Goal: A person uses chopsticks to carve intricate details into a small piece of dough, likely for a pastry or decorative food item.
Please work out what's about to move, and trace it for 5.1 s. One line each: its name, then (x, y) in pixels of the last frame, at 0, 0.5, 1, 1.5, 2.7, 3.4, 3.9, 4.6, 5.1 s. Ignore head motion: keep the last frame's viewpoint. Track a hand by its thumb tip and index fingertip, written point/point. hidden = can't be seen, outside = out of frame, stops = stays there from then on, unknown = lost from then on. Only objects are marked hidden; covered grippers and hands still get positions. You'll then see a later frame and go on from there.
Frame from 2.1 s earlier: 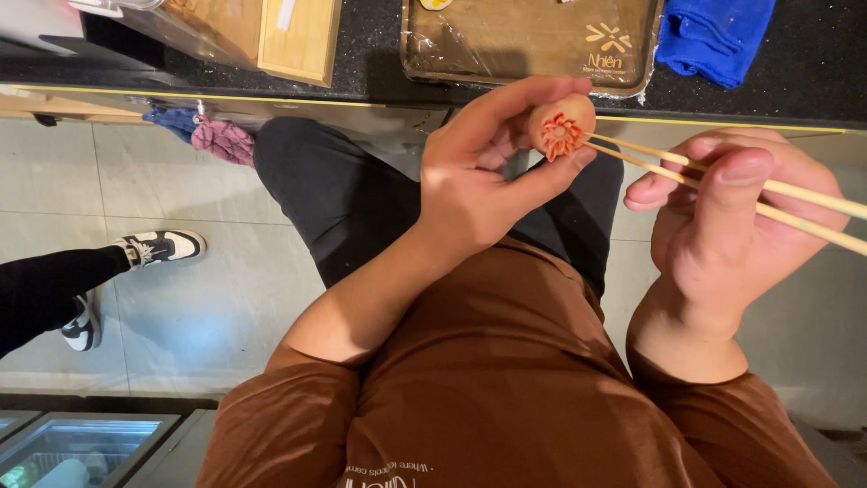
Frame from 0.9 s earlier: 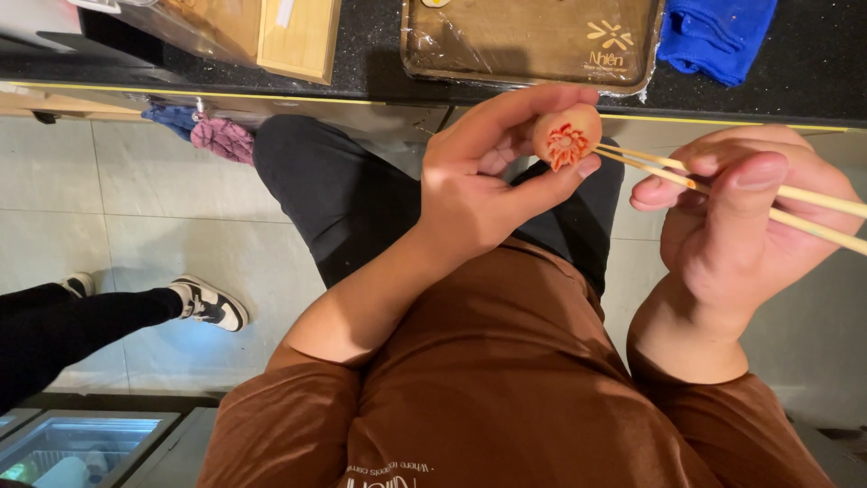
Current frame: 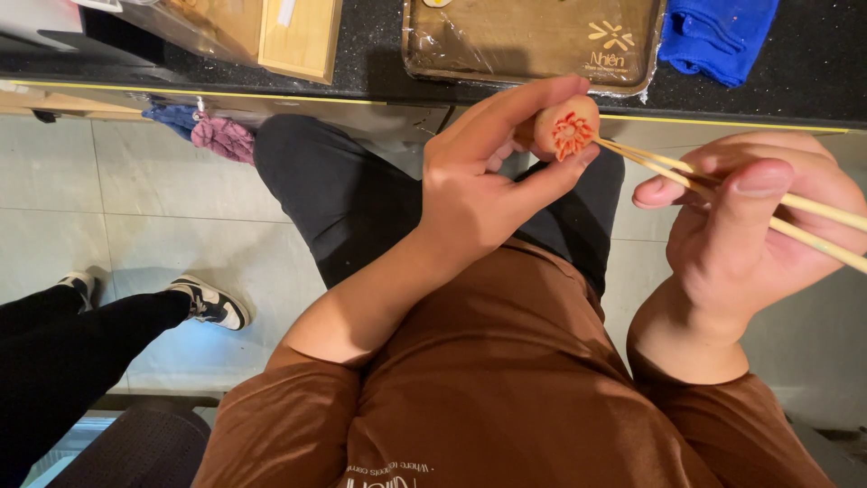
peach dough flower with red petals: (566, 127) (564, 121) (558, 104) (570, 114) (563, 124) stops
pair of wooden chopsticks: (742, 195) (742, 189) outside (822, 17) (728, 201) (731, 198) stops
left hand: (590, 152)/(575, 92) (586, 146)/(575, 82) (578, 150)/(559, 65) (586, 145)/(580, 77) (587, 156)/(567, 85) (589, 161)/(567, 87) stops
right hand: (762, 162)/(703, 173) (783, 167)/(728, 171) outside outside/(843, 7) (762, 178)/(724, 164) (748, 175)/(715, 164) (779, 166)/(745, 170) (761, 158)/(730, 164) (760, 165)/(748, 168)

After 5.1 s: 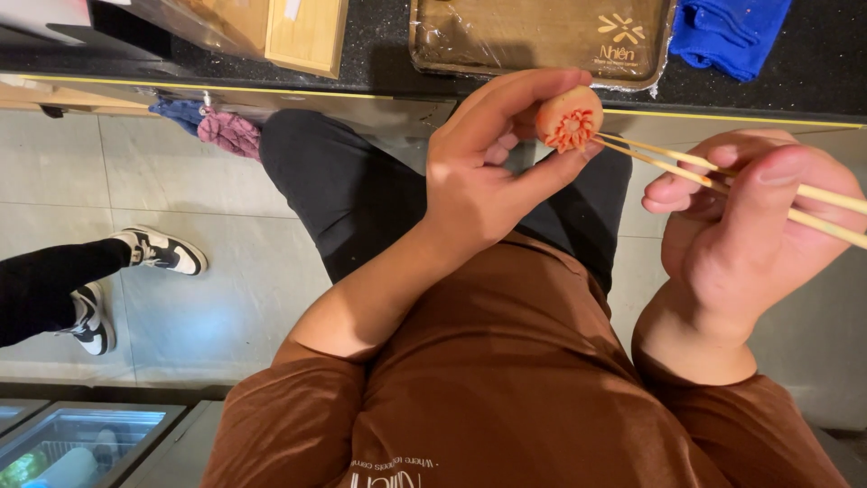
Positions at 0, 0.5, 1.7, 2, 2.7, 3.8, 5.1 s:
pair of wooden chopsticks: (742, 187) (742, 185) (751, 185) (754, 188) (754, 193) (754, 196) (862, 36)
left hand: (593, 146)/(577, 84) (595, 148)/(576, 85) (599, 162)/(577, 91) (601, 163)/(583, 94) (599, 157)/(585, 96) (593, 150)/(583, 93) (589, 139)/(568, 63)
right hand: (775, 158)/(762, 162) (767, 152)/(737, 161) (767, 150)/(717, 165) (775, 149)/(707, 167) (787, 154)/(718, 172) (780, 169)/(769, 170) outside/(850, 18)

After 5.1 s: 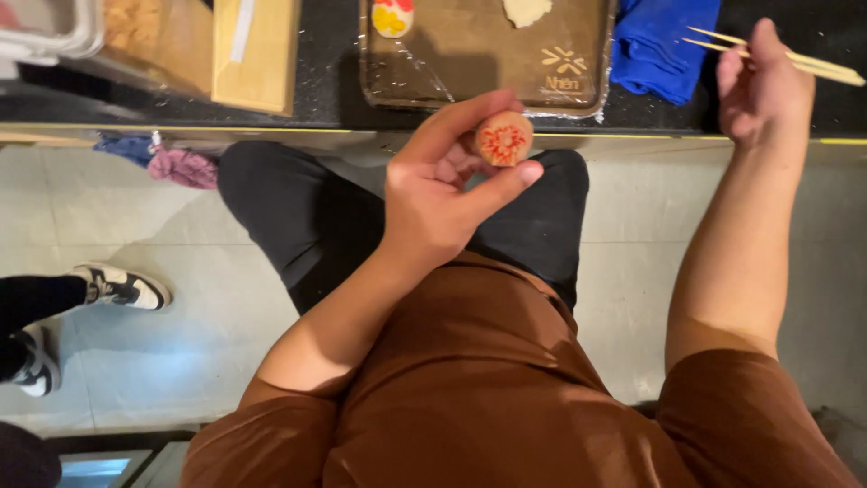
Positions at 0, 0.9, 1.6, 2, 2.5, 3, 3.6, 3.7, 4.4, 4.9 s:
peach dough flower with red petals: (504, 140) (503, 148) (505, 143) (511, 156) (506, 158) (505, 162) (504, 165) (505, 164) (499, 164) (497, 182)
pair of wooden chopsticks: (772, 56) (768, 73) (806, 87) (726, 234) (686, 240) (683, 241) (679, 248) (685, 248) (689, 236) (690, 235)
left hand: (531, 172)/(504, 101) (526, 183)/(500, 116) (530, 178)/(503, 115) (543, 187)/(510, 129) (539, 188)/(504, 131) (536, 192)/(502, 134) (535, 199)/(495, 144) (536, 200)/(496, 145) (530, 195)/(482, 146) (532, 215)/(480, 158)
right hand: (762, 20)/(761, 40) (757, 43)/(748, 59) (803, 53)/(793, 68) (751, 224)/(724, 196) (669, 217)/(659, 193) (660, 217)/(651, 197) (652, 226)/(646, 205) (661, 230)/(654, 205) (677, 209)/(640, 204) (617, 182)/(607, 213)

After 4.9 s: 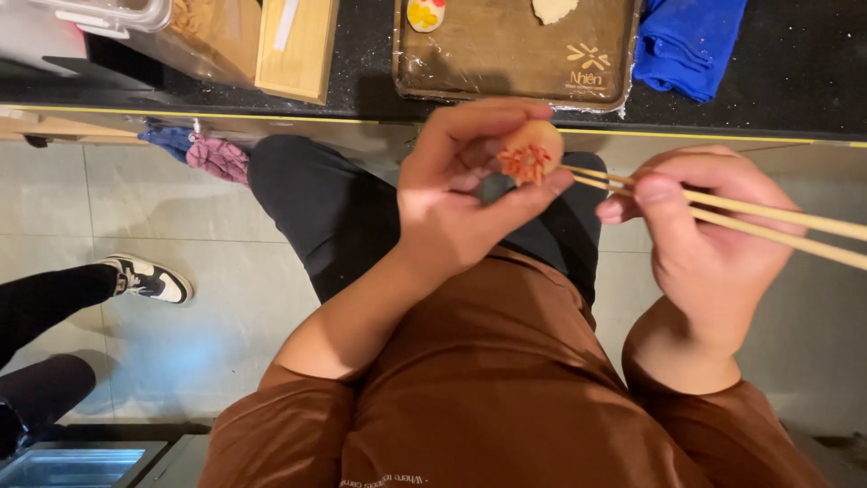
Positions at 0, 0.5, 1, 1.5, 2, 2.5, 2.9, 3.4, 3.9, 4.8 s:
peach dough flower with red petals: (531, 153) (540, 152) (627, 255) (520, 131) (529, 136) (528, 140) (529, 142) stops
pair of wooden chopsticks: (718, 210) (731, 195) (633, 194) (744, 173) (706, 185) (703, 190) stops
left hand: (563, 187)/(516, 129) (566, 181)/(531, 128) (640, 284)/(636, 218) (551, 150)/(509, 108) (559, 160)/(517, 114) (563, 164)/(515, 121) (564, 162)/(517, 123) (562, 163)/(515, 125) (563, 164)/(519, 127) (563, 176)/(516, 130)
right hand: (646, 159)/(635, 190) (625, 142)/(612, 191) (557, 176)/(541, 178) (749, 145)/(718, 151) (692, 158)/(682, 161) (687, 163)/(664, 162) (680, 159)/(675, 167) (694, 166)/(671, 175) (694, 154)/(659, 179) (682, 162)/(654, 189)

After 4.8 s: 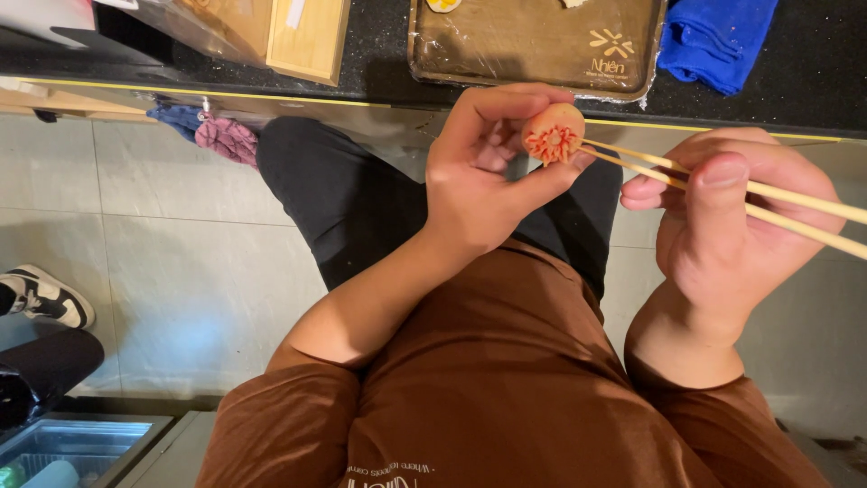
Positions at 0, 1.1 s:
right hand: (716, 155)/(681, 183) (725, 148)/(706, 167)

